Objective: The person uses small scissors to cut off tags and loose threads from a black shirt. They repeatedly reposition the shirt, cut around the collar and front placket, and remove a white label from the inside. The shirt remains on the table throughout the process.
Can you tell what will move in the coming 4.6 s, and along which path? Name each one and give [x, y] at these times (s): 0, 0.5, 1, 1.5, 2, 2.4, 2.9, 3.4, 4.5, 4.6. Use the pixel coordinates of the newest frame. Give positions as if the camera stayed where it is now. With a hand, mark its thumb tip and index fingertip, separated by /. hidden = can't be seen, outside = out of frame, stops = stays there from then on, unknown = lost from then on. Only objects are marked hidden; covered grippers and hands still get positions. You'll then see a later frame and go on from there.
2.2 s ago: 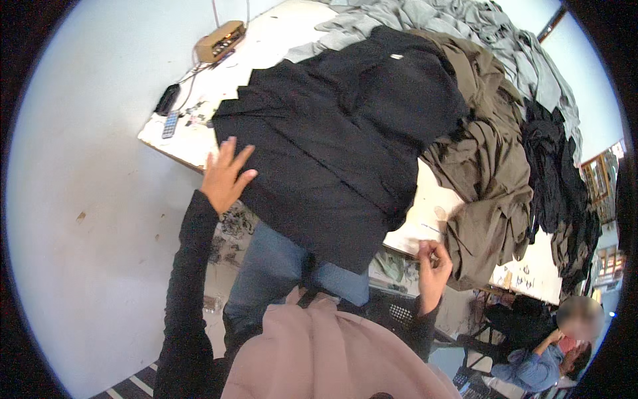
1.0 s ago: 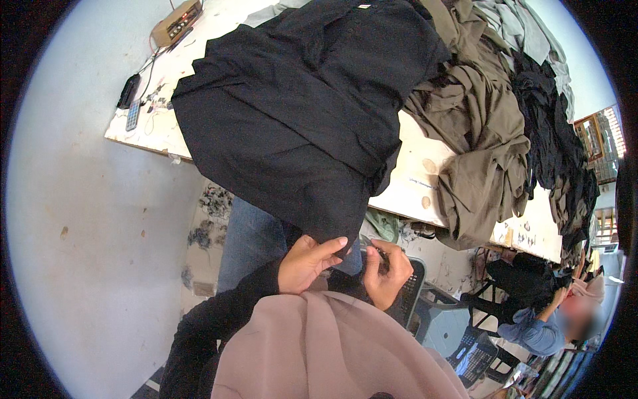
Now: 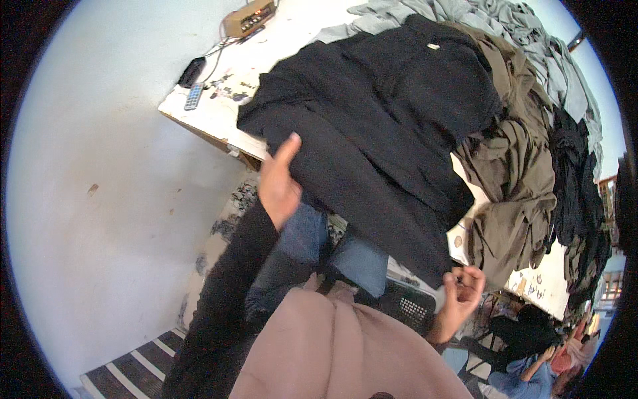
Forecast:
black shirt: [374, 135] [364, 141] [362, 134] [360, 134] [361, 132] [363, 131] [365, 130] [373, 128] [393, 114] [393, 111]
small black thread snips: [460, 283] [462, 248] [284, 197] [248, 195] [333, 158] [330, 157] [328, 158] [325, 158] [334, 165] [333, 163]
left hand: [306, 152]/[307, 138] [229, 170]/[216, 156] [242, 199]/[232, 170] [243, 209]/[229, 170] [209, 194]/[212, 188] [273, 172]/[266, 164] [195, 188]/[195, 186] [255, 146]/[247, 139] [318, 148]/[287, 109] [316, 147]/[287, 108]
right hand: [445, 275]/[463, 270] [449, 247]/[457, 231] [273, 203]/[280, 186] [239, 194]/[248, 186] [323, 155]/[334, 152] [322, 156]/[331, 152] [321, 157]/[331, 153] [318, 159]/[328, 152] [328, 168]/[337, 157] [329, 168]/[337, 157]

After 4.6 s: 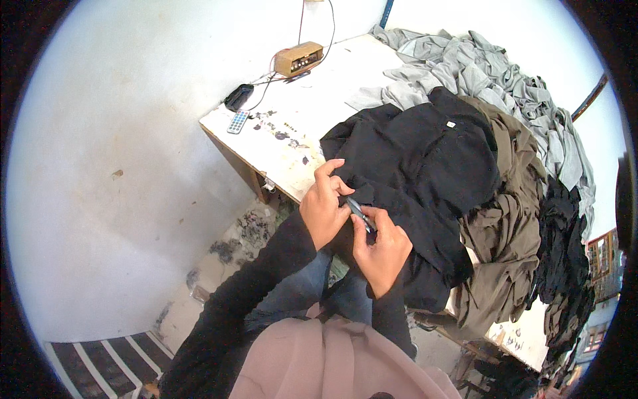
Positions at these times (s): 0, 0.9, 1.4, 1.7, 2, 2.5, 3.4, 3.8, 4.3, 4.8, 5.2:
black shirt: [414, 180] [415, 177] [416, 178] [422, 169] [413, 160] [416, 181] [414, 179] [414, 178] [414, 179] [397, 182] [391, 196]
small black thread snips: [362, 215] [387, 210] [380, 210] [397, 192] [411, 188] [372, 225] [392, 210] [399, 219] [390, 212] [394, 244] [450, 286]
left hand: [347, 199]/[333, 162] [357, 199]/[362, 198] [355, 204]/[356, 200] [339, 210]/[350, 199] [330, 220]/[350, 195] [354, 227]/[370, 206] [350, 231]/[367, 201] [343, 227]/[359, 192] [352, 231]/[368, 198] [302, 174]/[310, 153] [308, 178]/[302, 150]
right hand: [357, 219]/[366, 211] [378, 210]/[385, 204] [370, 212]/[375, 207] [386, 195]/[389, 181] [398, 177]/[397, 168] [360, 212]/[363, 203] [373, 205]/[383, 191] [386, 212]/[394, 209] [379, 206]/[388, 205] [379, 235]/[379, 229] [444, 270]/[466, 265]

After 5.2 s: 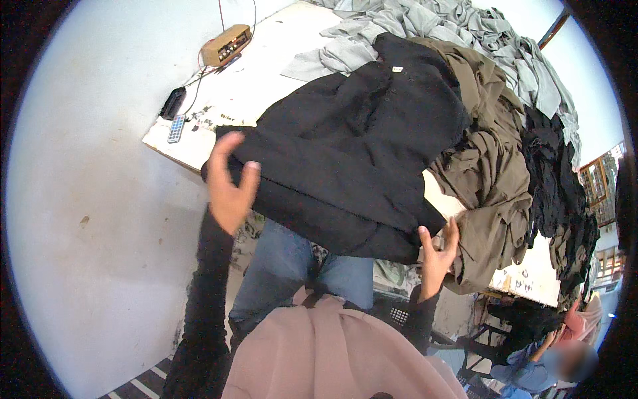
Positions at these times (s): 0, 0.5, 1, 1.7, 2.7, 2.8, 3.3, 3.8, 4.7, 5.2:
black shirt: [349, 160] [355, 146] [349, 138] [345, 149] [315, 142] [314, 154] [324, 148] [354, 154] [332, 160] [329, 164]
small black thread snips: [439, 242] [446, 209] [386, 218] [416, 207] [337, 187] [374, 145] hidden hidden [347, 200] [349, 199]
left hand: [250, 166]/[236, 139] [379, 208]/[377, 201] [337, 174]/[338, 158] [336, 181]/[352, 192] [287, 140]/[288, 112] [294, 150]/[290, 125] [298, 176]/[307, 153] [237, 173]/[266, 146] [271, 199]/[273, 180] [275, 166]/[260, 162]
right hand: [428, 227]/[451, 216] [424, 193]/[425, 193] [369, 215]/[378, 202] [397, 197]/[403, 205] [328, 202]/[314, 181] [349, 146]/[347, 133] [384, 71]/[383, 78] [558, 150]/[566, 150] [337, 199]/[336, 186] [338, 201]/[333, 188]

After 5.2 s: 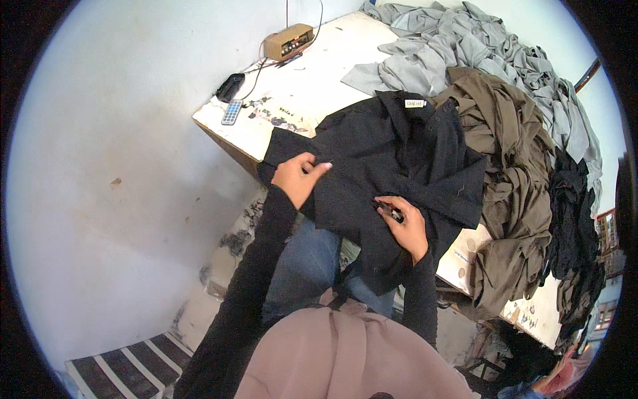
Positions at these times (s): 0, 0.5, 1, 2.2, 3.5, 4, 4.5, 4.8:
small black thread snips: [392, 211] [394, 209] [396, 225] [377, 237] [396, 242] [411, 221] [405, 242] [405, 243]
left hand: [327, 167]/[311, 161] [246, 196]/[241, 186] [318, 229]/[324, 223] [333, 251]/[336, 244] [373, 253]/[360, 220] [367, 254]/[377, 212] [366, 262]/[380, 214] [364, 259]/[378, 211]
right hand: [381, 211]/[379, 198] [382, 211]/[382, 197] [379, 226]/[390, 210] [369, 237]/[377, 230] [364, 243]/[365, 225] [394, 216]/[401, 213] [377, 234]/[381, 236] [377, 234]/[382, 238]

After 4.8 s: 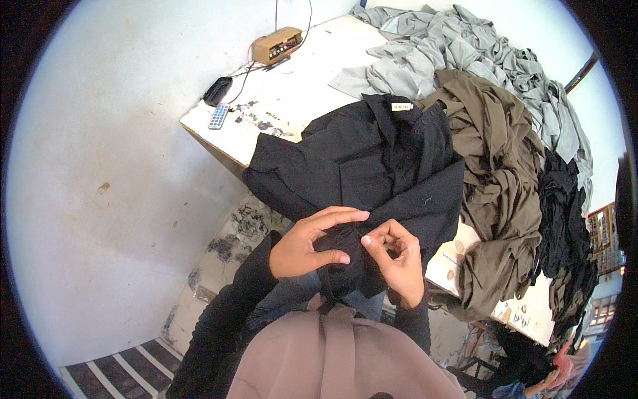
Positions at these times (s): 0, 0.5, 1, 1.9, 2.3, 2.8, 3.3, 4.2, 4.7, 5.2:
black shirt: [364, 180] [364, 182] [364, 181] [368, 180] [369, 179] [365, 179] [369, 180] [388, 192] [374, 204] [368, 211]
small black thread snips: [392, 247] [387, 245] [395, 255] [370, 261] [372, 265] [388, 255] [382, 255] [543, 277] [387, 213] [389, 207]
left hand: [350, 264]/[364, 215] [348, 254]/[347, 237] [334, 228]/[360, 221] [347, 266]/[359, 226] [353, 268]/[363, 227] [346, 260]/[351, 209] [351, 262]/[355, 209] [289, 164]/[283, 156] [326, 234]/[326, 247] [267, 211]/[286, 200]
right hand: [363, 238]/[368, 242] [367, 240]/[376, 239] [378, 253]/[383, 241] [369, 254]/[368, 236] [369, 259]/[371, 238] [375, 257]/[391, 248] [376, 258]/[391, 246] [543, 262]/[545, 255] [376, 205]/[383, 190] [384, 207]/[388, 191]

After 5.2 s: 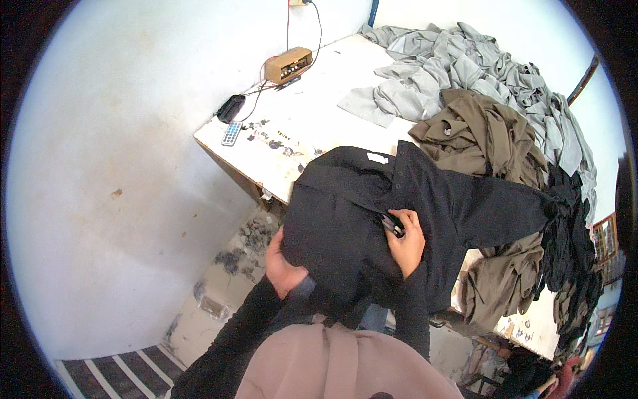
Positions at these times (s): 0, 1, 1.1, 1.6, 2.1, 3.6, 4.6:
black shirt: [374, 229] [392, 224] [393, 227] [392, 216] [381, 219] [398, 219] [392, 221]
small black thread snips: [394, 225] [351, 298] [346, 286] [387, 241] [341, 284] [388, 255] [383, 258]
left hand: [277, 227]/[295, 217] [341, 260]/[351, 235] [342, 281]/[360, 253] [336, 236]/[333, 211] [294, 208]/[296, 178] [354, 260]/[357, 237] [365, 262]/[360, 255]
right hand: [389, 226]/[393, 210] [339, 302]/[338, 262] [347, 286]/[337, 263] [367, 227]/[372, 235] [337, 286]/[330, 267] [362, 250]/[363, 248] [380, 259]/[386, 260]

